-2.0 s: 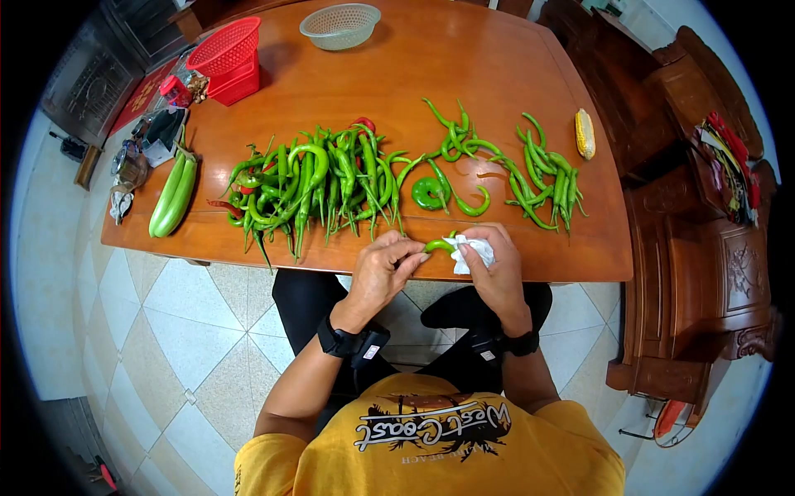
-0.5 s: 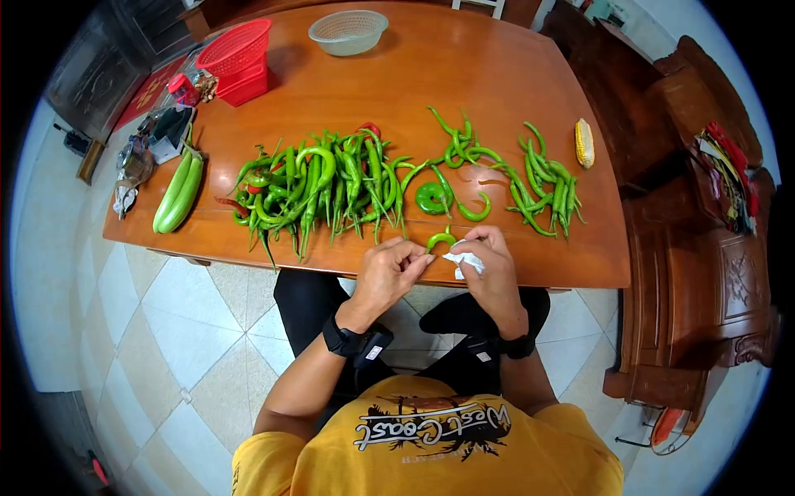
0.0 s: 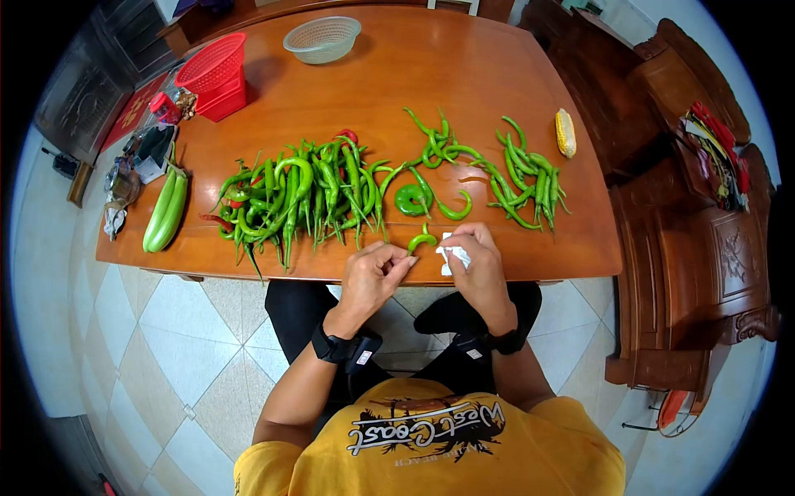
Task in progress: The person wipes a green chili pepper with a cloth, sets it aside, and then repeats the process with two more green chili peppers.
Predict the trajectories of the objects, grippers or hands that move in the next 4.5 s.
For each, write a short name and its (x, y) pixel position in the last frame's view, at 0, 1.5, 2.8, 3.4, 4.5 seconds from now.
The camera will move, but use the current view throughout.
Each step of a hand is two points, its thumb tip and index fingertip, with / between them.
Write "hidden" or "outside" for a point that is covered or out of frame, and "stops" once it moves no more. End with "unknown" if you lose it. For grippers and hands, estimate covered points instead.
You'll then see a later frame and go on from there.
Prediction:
white wiping cloth: (453, 257) (456, 242) (444, 251) (426, 256) (444, 254)
right hand: (447, 255)/(445, 243) (456, 247)/(454, 227) (446, 259)/(445, 244) (433, 263)/(429, 249) (447, 255)/(447, 240)

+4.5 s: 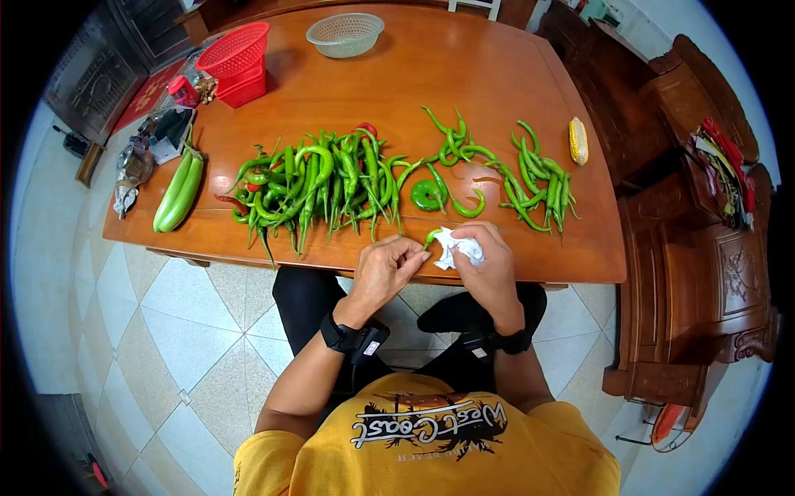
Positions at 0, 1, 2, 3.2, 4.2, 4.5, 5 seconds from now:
white wiping cloth: (457, 248) (457, 262) (462, 259) (446, 257) (460, 252) (453, 227) (442, 222)
small curved green chili pepper: (435, 234) (440, 243) (440, 254) (421, 246) (421, 229) (342, 166) (313, 152)
left hand: (425, 256)/(418, 253) (424, 254)/(422, 243) (425, 257)/(426, 246) (428, 261)/(412, 244) (404, 246)/(399, 243) (332, 199)/(325, 196) (312, 186)/(293, 165)
right hand: (460, 250)/(461, 235) (463, 266)/(461, 255) (460, 265)/(450, 249) (441, 259)/(438, 238) (458, 250)/(449, 238) (453, 224)/(448, 200) (444, 222)/(437, 204)

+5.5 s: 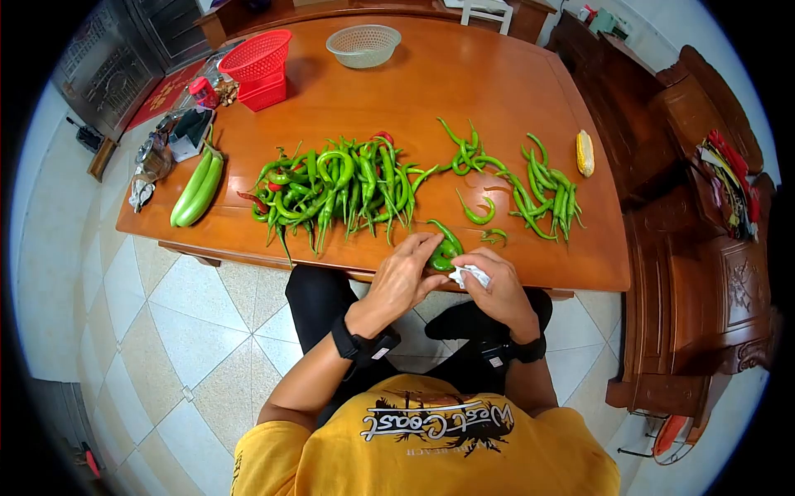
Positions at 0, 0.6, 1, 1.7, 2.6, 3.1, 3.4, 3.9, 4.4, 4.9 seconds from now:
white wiping cloth: (470, 275) (445, 262) (464, 251) (473, 258) (469, 270) (490, 259) (491, 262) (474, 252) (469, 242) (472, 245)
left hand: (442, 274)/(441, 237) (443, 271)/(440, 237) (447, 279)/(443, 241) (444, 283)/(447, 244) (444, 279)/(443, 243) (444, 279)/(446, 256) (452, 271)/(451, 251) (434, 260)/(432, 257) (426, 265)/(426, 260) (429, 258)/(427, 244)
right hand: (466, 273)/(459, 259) (445, 262)/(443, 250) (461, 256)/(462, 239) (470, 252)/(470, 246) (466, 272)/(464, 262) (485, 259)/(487, 250) (486, 262)/(488, 252) (470, 251)/(470, 241) stops

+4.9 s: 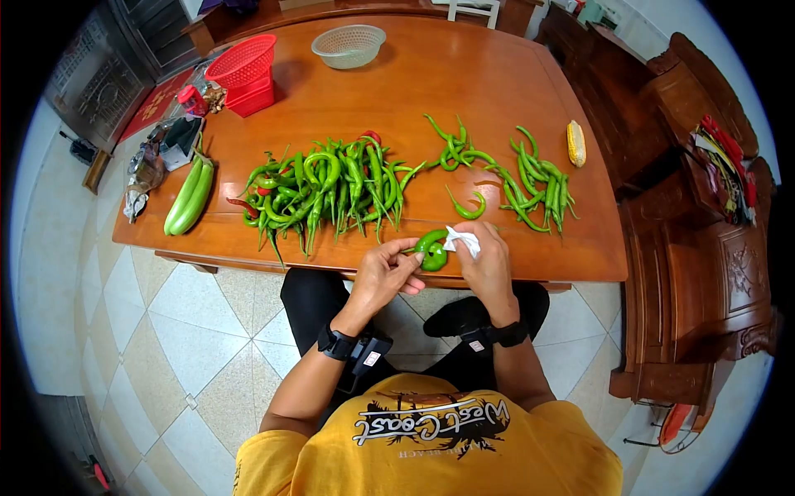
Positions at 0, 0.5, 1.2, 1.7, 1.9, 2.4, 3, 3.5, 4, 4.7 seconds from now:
white wiping cloth: (462, 241) (448, 263) (457, 248) (454, 251) (439, 252) (459, 254) (431, 274) (437, 273) (425, 261) (436, 249)
right hand: (459, 242)/(459, 230) (447, 266)/(442, 255) (456, 251)/(453, 239) (457, 257)/(450, 246) (447, 255)/(440, 250) (459, 259)/(453, 245) (428, 277)/(430, 265) (444, 277)/(434, 259) (432, 261)/(423, 249) (432, 248)/(434, 235)

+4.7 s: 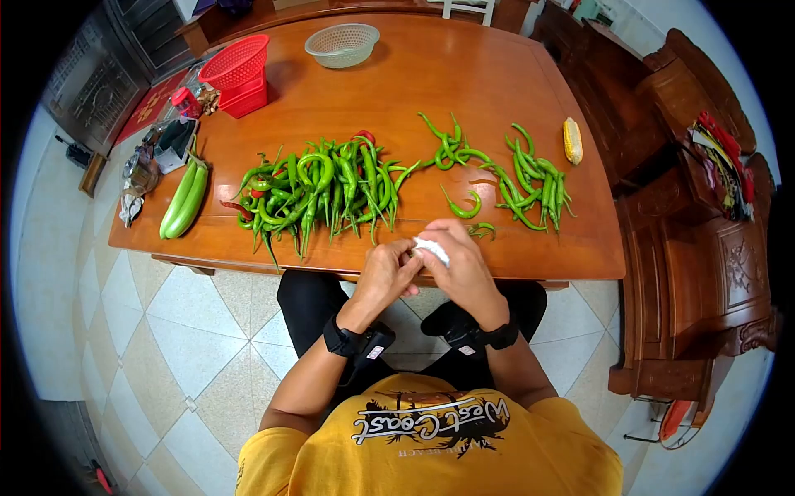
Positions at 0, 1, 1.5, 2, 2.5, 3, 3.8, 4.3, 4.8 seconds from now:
white wiping cloth: (431, 249) (443, 248) (449, 248) (448, 244) (444, 234) (460, 225) (463, 231) (443, 252) (474, 256)
left hand: (423, 255)/(421, 253) (381, 317)/(378, 263) (382, 452)/(377, 476) (399, 379)/(407, 377) (420, 253)/(417, 235) (429, 253)/(426, 237) (433, 252)/(430, 243) stops
right hand: (427, 249)/(429, 235) (442, 248)/(438, 239) (443, 244)/(438, 235) (451, 247)/(439, 232) (444, 239)/(444, 225) (457, 229)/(453, 216) (470, 230)/(460, 220) (446, 254)/(438, 241) (472, 263)/(467, 252)

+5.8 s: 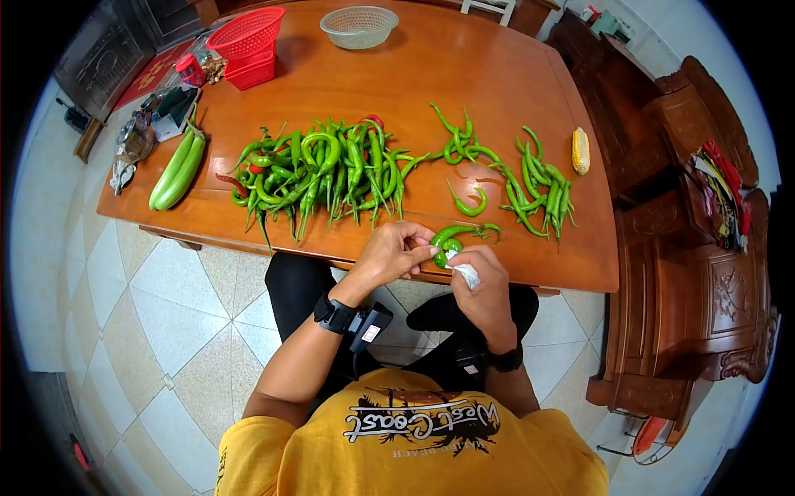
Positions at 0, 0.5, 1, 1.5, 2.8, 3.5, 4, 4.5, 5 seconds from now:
white wiping cloth: (465, 272) (451, 279) (480, 258) (460, 257) (471, 266) (471, 251) (469, 268) (470, 251) (475, 245)
right hand: (459, 273)/(455, 261) (448, 284)/(444, 275) (474, 260)/(473, 250) (452, 257)/(450, 245) (467, 270)/(465, 259) (468, 251)/(465, 240) (465, 270)/(459, 257) (464, 252)/(459, 238) (473, 245)/(470, 234)

